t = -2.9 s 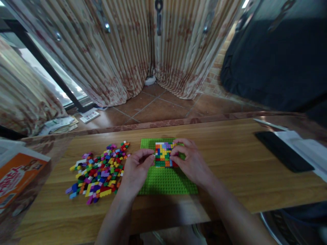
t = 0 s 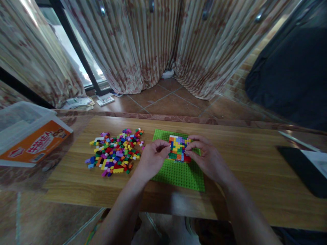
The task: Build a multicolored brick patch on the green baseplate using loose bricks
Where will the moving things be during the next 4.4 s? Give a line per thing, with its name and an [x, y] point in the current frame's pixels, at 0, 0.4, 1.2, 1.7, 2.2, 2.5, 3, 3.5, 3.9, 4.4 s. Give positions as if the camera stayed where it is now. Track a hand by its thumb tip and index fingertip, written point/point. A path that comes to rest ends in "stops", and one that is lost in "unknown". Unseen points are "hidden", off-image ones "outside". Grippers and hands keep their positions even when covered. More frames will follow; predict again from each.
left hand: [172, 148]/[172, 148] [171, 149]/[172, 148] [170, 149]/[172, 148] [171, 148]/[171, 147] [167, 149]/[169, 146] [169, 152]/[171, 145] [170, 157]/[170, 142] stops
right hand: [186, 151]/[186, 153] [186, 150]/[186, 153] [186, 151]/[186, 154] [187, 151]/[186, 153] [188, 145]/[188, 139] [184, 147]/[186, 137] [187, 147]/[184, 140] stops

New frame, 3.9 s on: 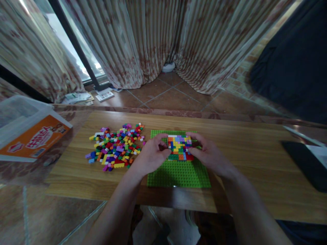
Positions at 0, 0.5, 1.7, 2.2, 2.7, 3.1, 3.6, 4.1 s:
long yellow brick: [119, 165] [119, 165] [119, 165] [119, 165] [119, 165] [121, 164] [123, 162] [135, 142]
left hand: [170, 151]/[171, 137] [169, 151]/[171, 137] [173, 147]/[171, 139] [172, 146]/[172, 139] [136, 127]/[139, 124] [111, 128]/[115, 125] [101, 131]/[103, 128] [126, 135]/[131, 138]
right hand: [189, 149]/[184, 135] [188, 149]/[184, 135] [182, 147]/[183, 136] [181, 150]/[184, 136] [142, 166]/[139, 164] [122, 169]/[116, 161] [122, 163]/[125, 162] [133, 141]/[133, 146]

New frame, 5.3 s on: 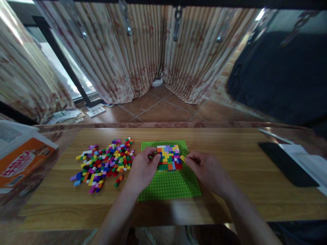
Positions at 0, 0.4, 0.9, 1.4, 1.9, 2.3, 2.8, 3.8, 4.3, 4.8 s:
long yellow brick: [183, 158] [179, 162] [179, 163] [179, 164] [179, 165] [179, 166] [179, 165] [182, 162] stops
left hand: [159, 155]/[159, 152] [159, 154]/[160, 152] [160, 155]/[160, 152] [159, 155]/[161, 153] [160, 155]/[160, 152] [160, 155]/[161, 153] [160, 155]/[161, 153] [118, 167]/[123, 163] [119, 163]/[126, 156] [122, 163]/[127, 163]
right hand: [186, 159]/[186, 165] [181, 161]/[183, 169] [178, 161]/[182, 169] [177, 161]/[182, 169] [176, 161]/[182, 169] [174, 163]/[185, 171] [174, 164]/[185, 173] [179, 148]/[184, 158] stops

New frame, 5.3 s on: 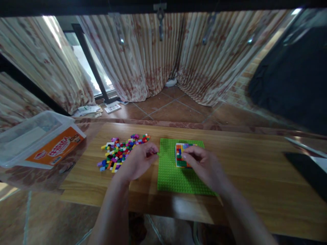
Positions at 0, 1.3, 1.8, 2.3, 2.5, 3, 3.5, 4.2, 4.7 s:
small green brick: [158, 154] [177, 157] [177, 157] [177, 157] [177, 158] [176, 158] hidden hidden hidden
left hand: [156, 156]/[158, 156] [176, 157]/[178, 157] [175, 157]/[177, 158] [175, 158]/[177, 158] [175, 158]/[177, 158] [175, 158]/[176, 157] [177, 166]/[178, 154] [143, 157]/[149, 153] [144, 159]/[149, 158]
right hand: [183, 155]/[182, 159] [199, 156]/[199, 161] [198, 154]/[199, 161] [198, 153]/[198, 162] [197, 153]/[199, 164] [197, 153]/[201, 168] [200, 149]/[199, 163] [197, 150]/[197, 162] [194, 151]/[194, 158]

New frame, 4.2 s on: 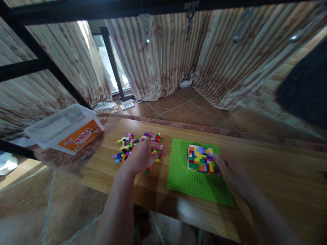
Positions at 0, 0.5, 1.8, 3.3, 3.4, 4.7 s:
small lime brick: hidden hidden [190, 156] [197, 155] [196, 155] hidden
left hand: [156, 155]/[162, 152] [156, 157]/[161, 157] [188, 158]/[192, 160] [195, 156]/[199, 156] [195, 156]/[199, 157] [167, 150]/[171, 150]
right hand: [213, 155]/[212, 167] [209, 156]/[207, 163] [209, 155]/[204, 155] [218, 168]/[213, 166] [218, 168]/[213, 165] [224, 153]/[224, 163]

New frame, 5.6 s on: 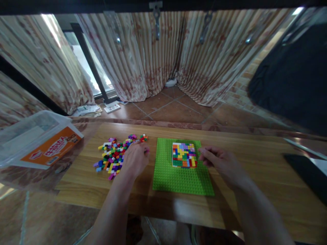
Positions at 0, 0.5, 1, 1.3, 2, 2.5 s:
small magenta brick: [146, 150] [183, 158] [186, 159] [201, 162] [197, 164] [197, 164]
left hand: [147, 152]/[150, 154] [183, 156]/[185, 161] [186, 154]/[184, 165] [175, 148]/[174, 156] [177, 154]/[174, 154] [177, 160]/[173, 154]
right hand: [199, 149]/[199, 156] [183, 158]/[179, 157] [186, 161]/[181, 163] [201, 164]/[200, 166] [196, 167]/[198, 167] [194, 168]/[197, 169]

